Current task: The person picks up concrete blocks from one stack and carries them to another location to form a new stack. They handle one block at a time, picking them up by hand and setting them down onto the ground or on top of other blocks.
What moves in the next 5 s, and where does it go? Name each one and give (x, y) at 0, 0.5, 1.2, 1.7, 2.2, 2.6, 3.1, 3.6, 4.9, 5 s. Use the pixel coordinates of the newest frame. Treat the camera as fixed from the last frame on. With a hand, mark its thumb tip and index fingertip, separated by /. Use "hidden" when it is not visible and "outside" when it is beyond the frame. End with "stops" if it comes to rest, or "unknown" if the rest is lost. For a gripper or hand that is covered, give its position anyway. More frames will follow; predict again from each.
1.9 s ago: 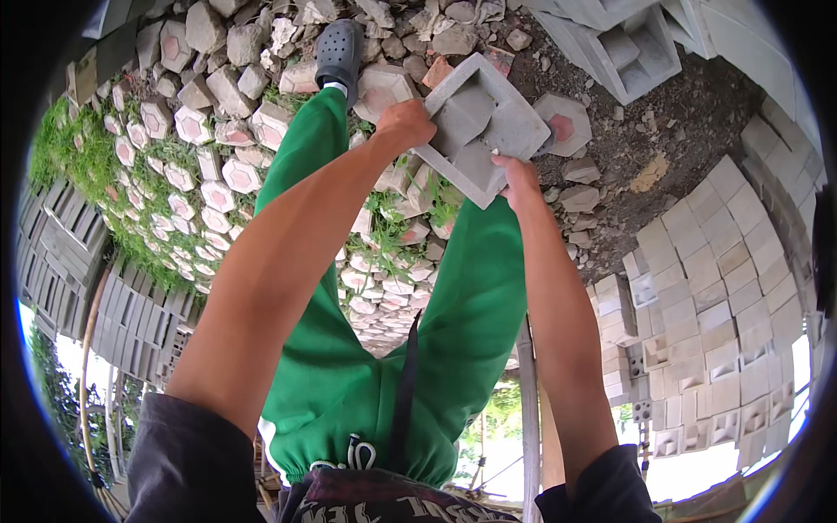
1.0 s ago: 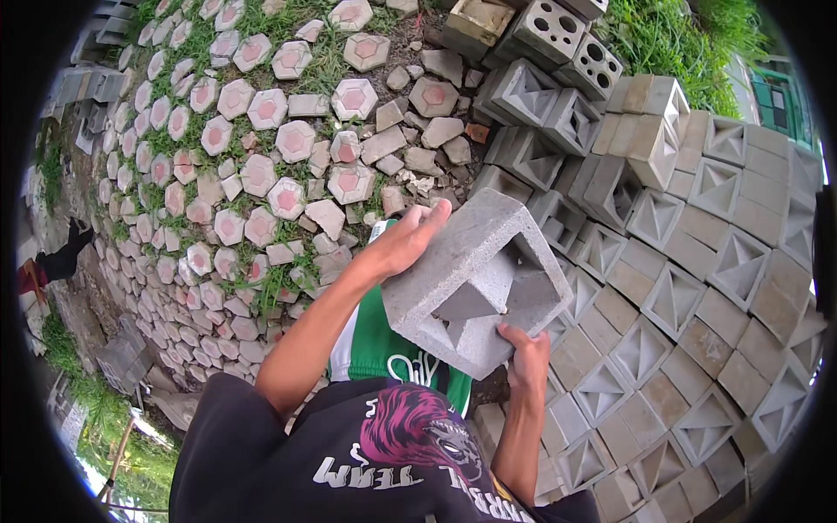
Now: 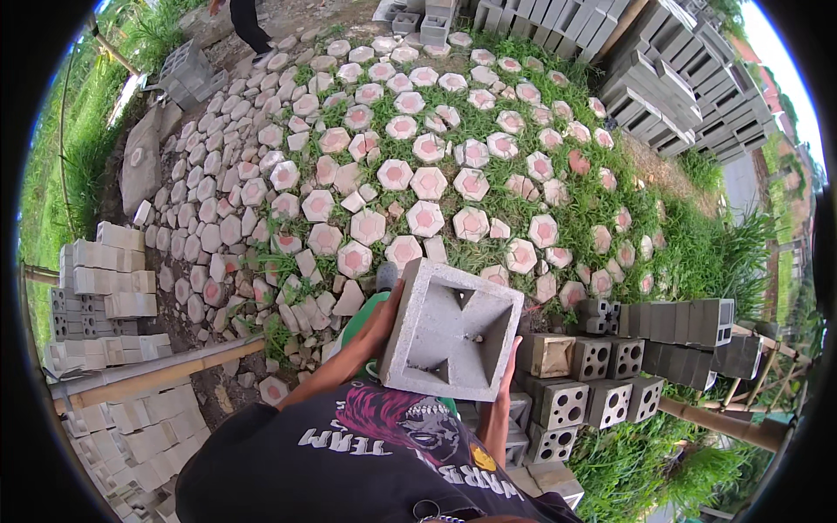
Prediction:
gray concrete breeze block with triangular openings: (455, 329) (384, 138) (393, 19) outside outside outside outside outside outside outside
left hand: (396, 281)/(418, 302) (332, 128)/(360, 141) (347, 30)/(366, 43) (338, 10)/(356, 16) outside outside outside outside outside outside

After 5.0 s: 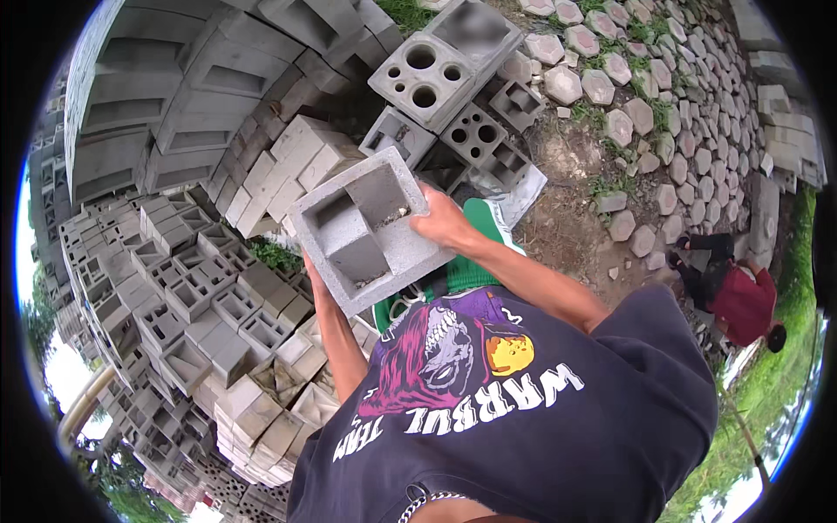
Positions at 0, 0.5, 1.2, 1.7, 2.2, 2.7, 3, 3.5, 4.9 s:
gray concrete breeze block with triangular openings: (373, 229) (365, 160) (390, 144) (389, 140) (393, 146) (415, 154) (415, 154) hidden hidden
left hand: (302, 230)/(329, 210) (346, 175)/(348, 154) (364, 151)/(372, 128) (365, 146)/(375, 123) (399, 181)/(396, 180) (530, 234)/(513, 231) (598, 199)/(576, 204) (669, 96)/(668, 112) unknown
right hand: (415, 220)/(408, 187) (393, 196)/(410, 180) (402, 169)/(425, 158) (402, 157)/(428, 153) (428, 188)/(426, 188) (564, 253)/(547, 265) (616, 231)/(602, 235) (687, 131)/(682, 131) unknown

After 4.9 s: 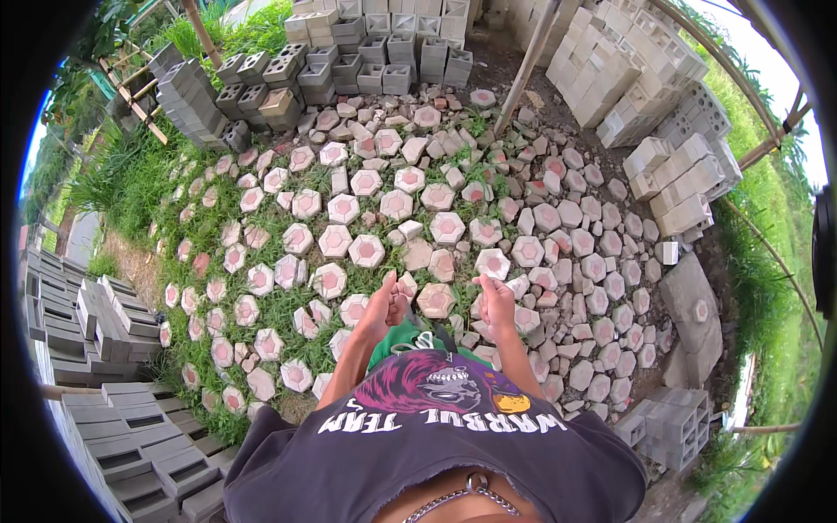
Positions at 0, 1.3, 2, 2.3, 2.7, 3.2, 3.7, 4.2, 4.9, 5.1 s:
gray concrete breeze block with stepped recess: (459, 63) (459, 63) (459, 63) (459, 63) (459, 63) (461, 67) (464, 67) (444, 91) (371, 35) (360, 50)
left hand: (391, 274)/(409, 295) (441, 73)/(445, 78) (429, 63)/(434, 64) (434, 68)/(439, 70) (450, 78)/(446, 89) (455, 67)/(449, 72) (457, 70)/(452, 74) (446, 97)/(447, 104) (374, 46)/(383, 58) (359, 69)/(366, 68)
right hand: (487, 276)/(477, 284) (495, 76)/(494, 79) (458, 57)/(457, 61) (461, 53)/(460, 58) (473, 72)/(477, 79) (467, 70)/(474, 74) (475, 76)/(476, 79) (461, 93)/(459, 96) (386, 26)/(379, 30) (371, 36)/(363, 42)

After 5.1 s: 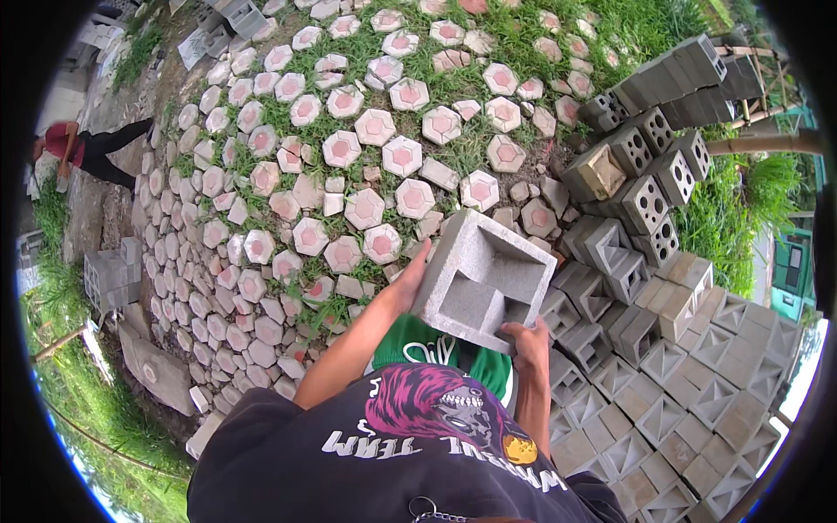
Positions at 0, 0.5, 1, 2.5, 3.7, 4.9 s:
gray concrete breeze block with stepped recess: (485, 280) (434, 110) (319, 4) (116, 28) hidden outside
left hand: (430, 242)/(452, 267) (365, 150)/(399, 147) (279, 62)/(304, 56) (118, 61)/(129, 55) (132, 3)/(140, 1) outside
right hand: (506, 325)/(513, 306) (489, 145)/(485, 138) outside/(367, 12) (150, 8)/(149, 22) outside outside

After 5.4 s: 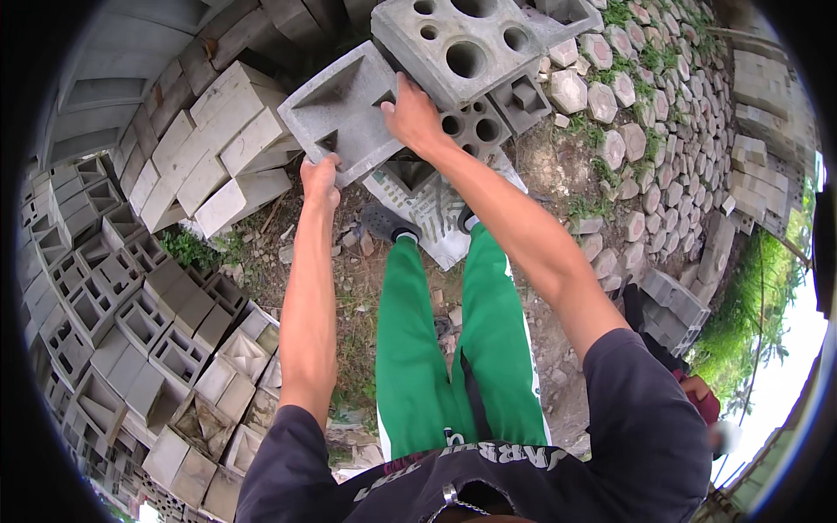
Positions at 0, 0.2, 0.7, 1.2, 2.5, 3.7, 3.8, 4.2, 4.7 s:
gray concrete breeze block with stepped recess: (345, 114) (365, 109) (356, 115) (573, 127) hidden hidden hidden hidden hidden
left hand: (337, 157)/(330, 147) (328, 147)/(331, 143) (332, 151)/(330, 157) (659, 190)/(650, 189) unknown
right hand: (389, 110)/(403, 82) (421, 183)/(433, 158) (514, 250)/(517, 243) (655, 199)/(646, 191) (754, 42)/(749, 46) unknown

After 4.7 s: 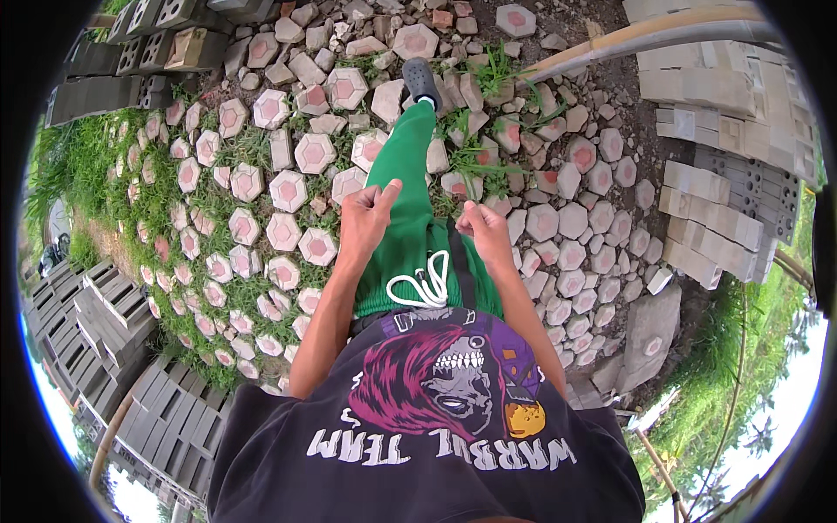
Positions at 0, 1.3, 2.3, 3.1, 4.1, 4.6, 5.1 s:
gray concrete breeze block with raised center: outside outside outside outside outside outside (479, 0)
left hand: (399, 189)/(377, 223) (465, 14)/(466, 22) outside outside outside outside (444, 8)/(454, 23)
right hand: (470, 205)/(462, 226) (482, 30)/(479, 37) outside outside outside outside (504, 13)/(501, 16)

